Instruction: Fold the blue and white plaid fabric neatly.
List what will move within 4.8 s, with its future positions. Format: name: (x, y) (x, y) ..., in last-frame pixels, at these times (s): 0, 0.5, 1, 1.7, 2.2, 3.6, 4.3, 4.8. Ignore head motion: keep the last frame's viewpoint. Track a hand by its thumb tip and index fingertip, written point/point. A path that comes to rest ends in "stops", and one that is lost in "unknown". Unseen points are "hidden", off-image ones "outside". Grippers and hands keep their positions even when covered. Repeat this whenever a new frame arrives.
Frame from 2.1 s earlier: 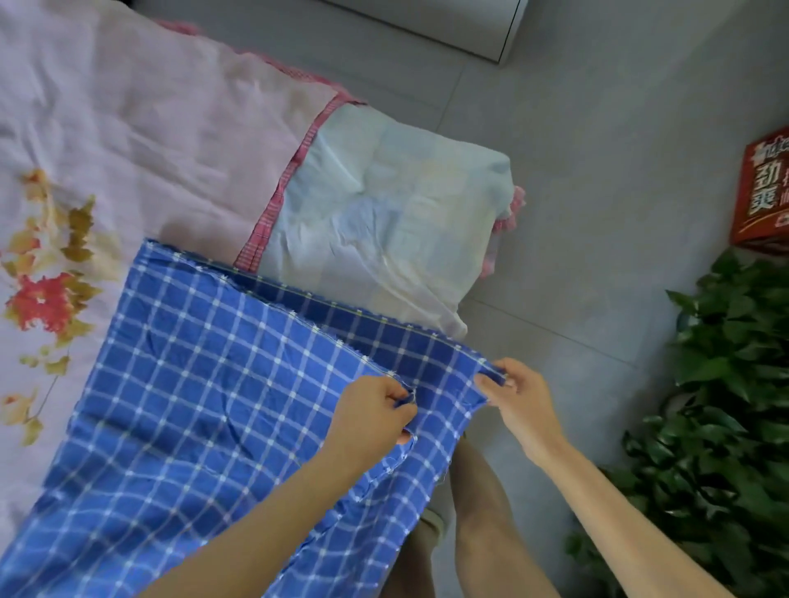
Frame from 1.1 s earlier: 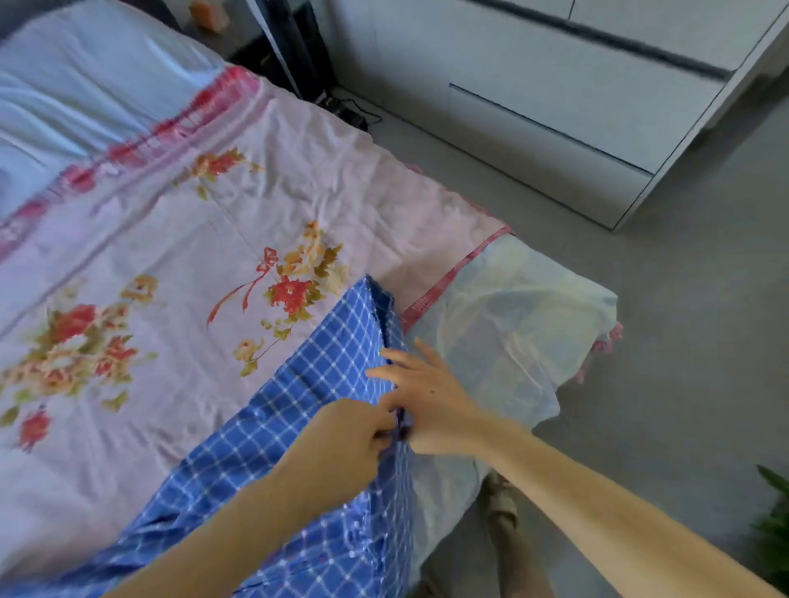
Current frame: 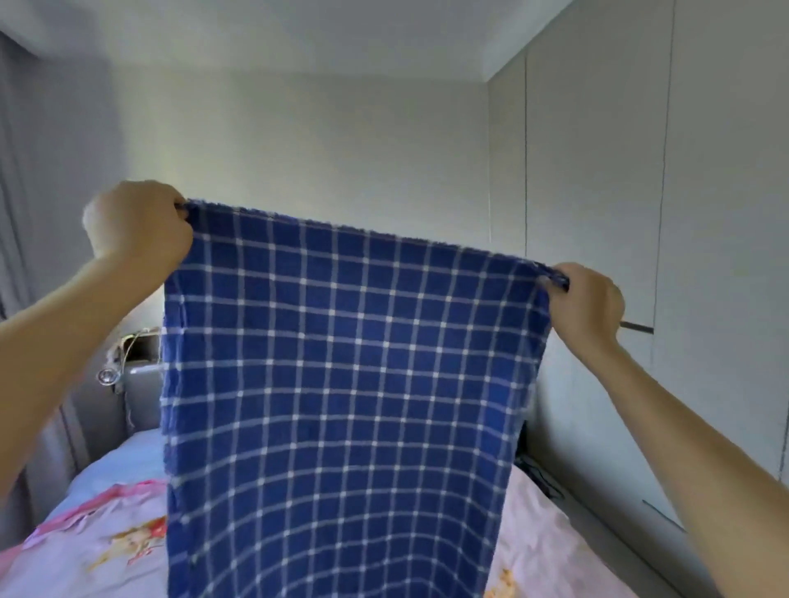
blue and white plaid fabric: (345, 419) (298, 396) (329, 401) (326, 313) (332, 567) outside outside outside
left hand: (160, 221)/(174, 222) (110, 238)/(110, 251) (186, 356)/(188, 358) (156, 262)/(168, 260) outside outside outside outside
right hand: (548, 275)/(546, 292) (474, 221)/(483, 221) (426, 318)/(427, 323) (442, 237)/(440, 249) (495, 496)/(503, 520) outside outside outside

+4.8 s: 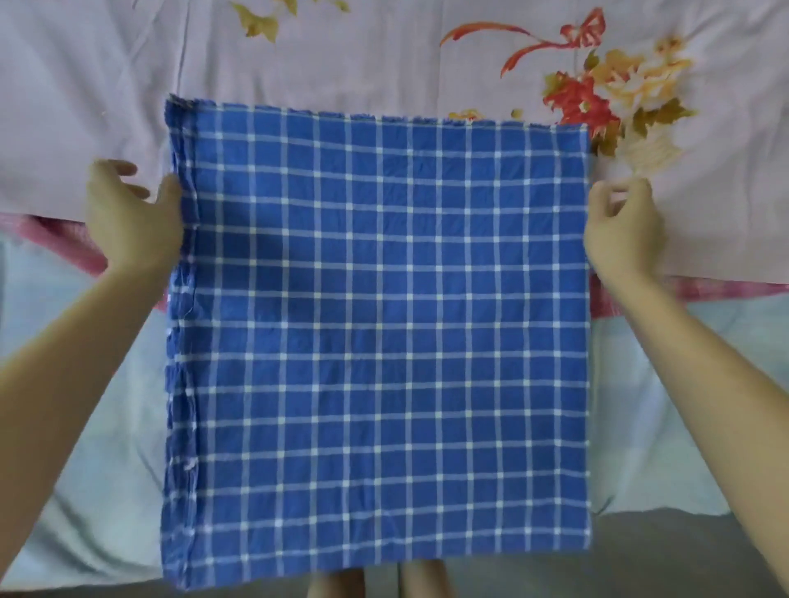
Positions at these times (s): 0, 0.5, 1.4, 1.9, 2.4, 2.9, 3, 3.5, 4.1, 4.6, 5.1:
blue and white plaid fabric: (380, 339) (386, 314) (387, 270) (387, 245) (378, 244) (320, 215) (324, 225) (335, 246) (314, 244) (309, 244) (238, 196)
left hand: (170, 174)/(132, 170) (213, 510)/(175, 510) unknown
right hand: (603, 180)/(609, 190) (554, 520)/(558, 524) unknown

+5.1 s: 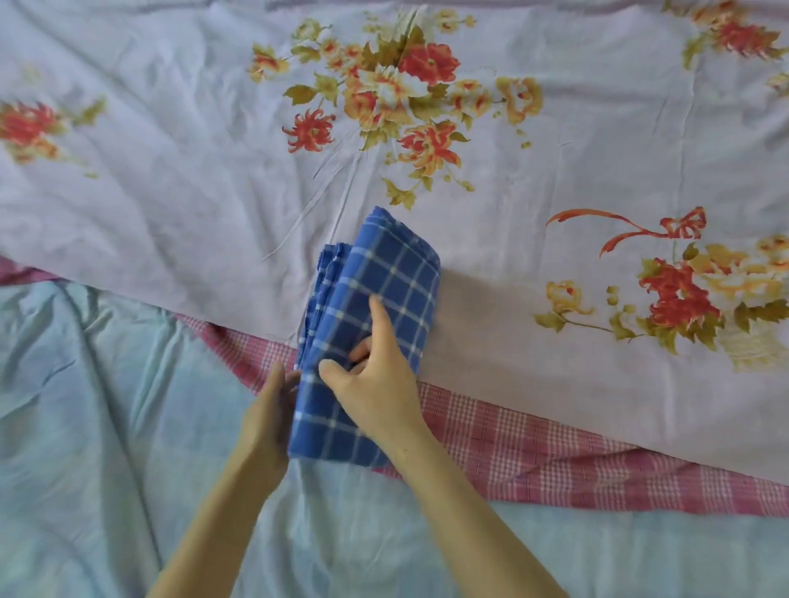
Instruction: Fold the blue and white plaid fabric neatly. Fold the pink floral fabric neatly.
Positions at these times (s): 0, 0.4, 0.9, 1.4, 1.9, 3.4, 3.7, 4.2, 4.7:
blue and white plaid fabric: (360, 327) (355, 340) (361, 487) (305, 490) outside outside stops
pink floral fabric: (401, 136) (401, 136) (401, 136) (401, 136) (401, 136) outside (7, 61) (3, 59) outside
left hand: (292, 359)/(327, 369) (285, 398)/(280, 417) (251, 497)/(231, 510) (140, 521)/(136, 504) outside outside outside outside outside
right hand: (323, 361)/(366, 292) (362, 357)/(393, 349) outside/(332, 590) (372, 505)/(381, 497) outside (24, 242)/(47, 186) (44, 247)/(67, 193) (37, 244)/(63, 191) (19, 238)/(60, 223)

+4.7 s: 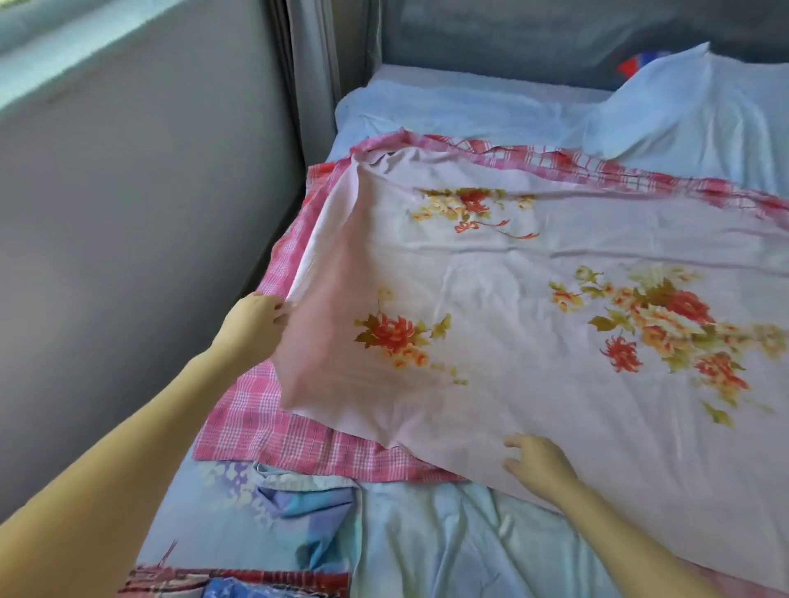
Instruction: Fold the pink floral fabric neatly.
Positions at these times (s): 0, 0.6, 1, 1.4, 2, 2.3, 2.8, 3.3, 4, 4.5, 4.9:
pink floral fabric: (579, 333) outside outside outside outside outside outside outside hidden hidden hidden
left hand: (277, 312)/(272, 327) (643, 280)/(608, 293) outside outside outside outside outside outside unknown
right hand: (502, 463)/(503, 442) outside outside unknown

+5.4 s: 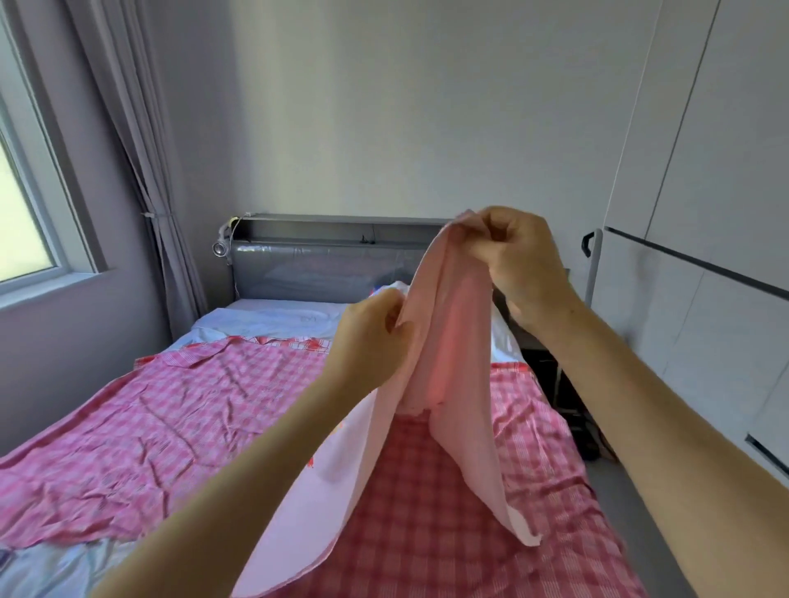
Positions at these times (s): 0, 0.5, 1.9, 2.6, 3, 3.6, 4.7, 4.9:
pink floral fabric: (413, 382) (433, 380) (408, 536) (364, 547) outside (233, 452) (206, 472) (227, 550)
left hand: (398, 323)/(394, 327) (317, 394)/(320, 409) (332, 488)/(321, 486) (141, 449)/(139, 477) unknown
right hand: (453, 234)/(456, 249) (554, 155)/(585, 157) (425, 380)/(431, 400) (481, 419)/(481, 438) (451, 504)/(470, 495) (427, 378)/(421, 388) (410, 538)/(388, 542) outside

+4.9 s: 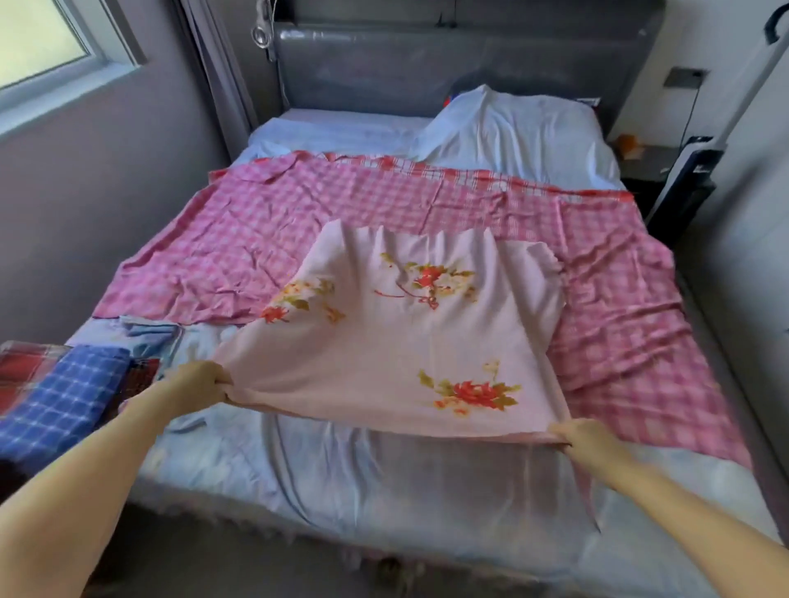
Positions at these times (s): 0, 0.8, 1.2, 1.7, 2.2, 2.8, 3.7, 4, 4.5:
pink floral fabric: (407, 333) (404, 368) (437, 350) (496, 339) (506, 343) (573, 421) (557, 419) (558, 412) (542, 351)
left hand: (228, 392)/(233, 391) (359, 405)/(362, 405) (504, 407)/(511, 413) (537, 419)/(529, 419) (527, 414)/(525, 411) (660, 449)/(647, 447) (605, 402)/(604, 398) (615, 403)/(613, 394) (591, 365)/(579, 362)
right hand: (559, 446)/(551, 435) (568, 527)/(562, 534) (566, 502)/(580, 518) (514, 502)/(521, 497) (524, 456)/(524, 453) (684, 553)/(708, 571) (661, 573)/(673, 580) (679, 574)/(676, 566) (606, 359)/(610, 362)

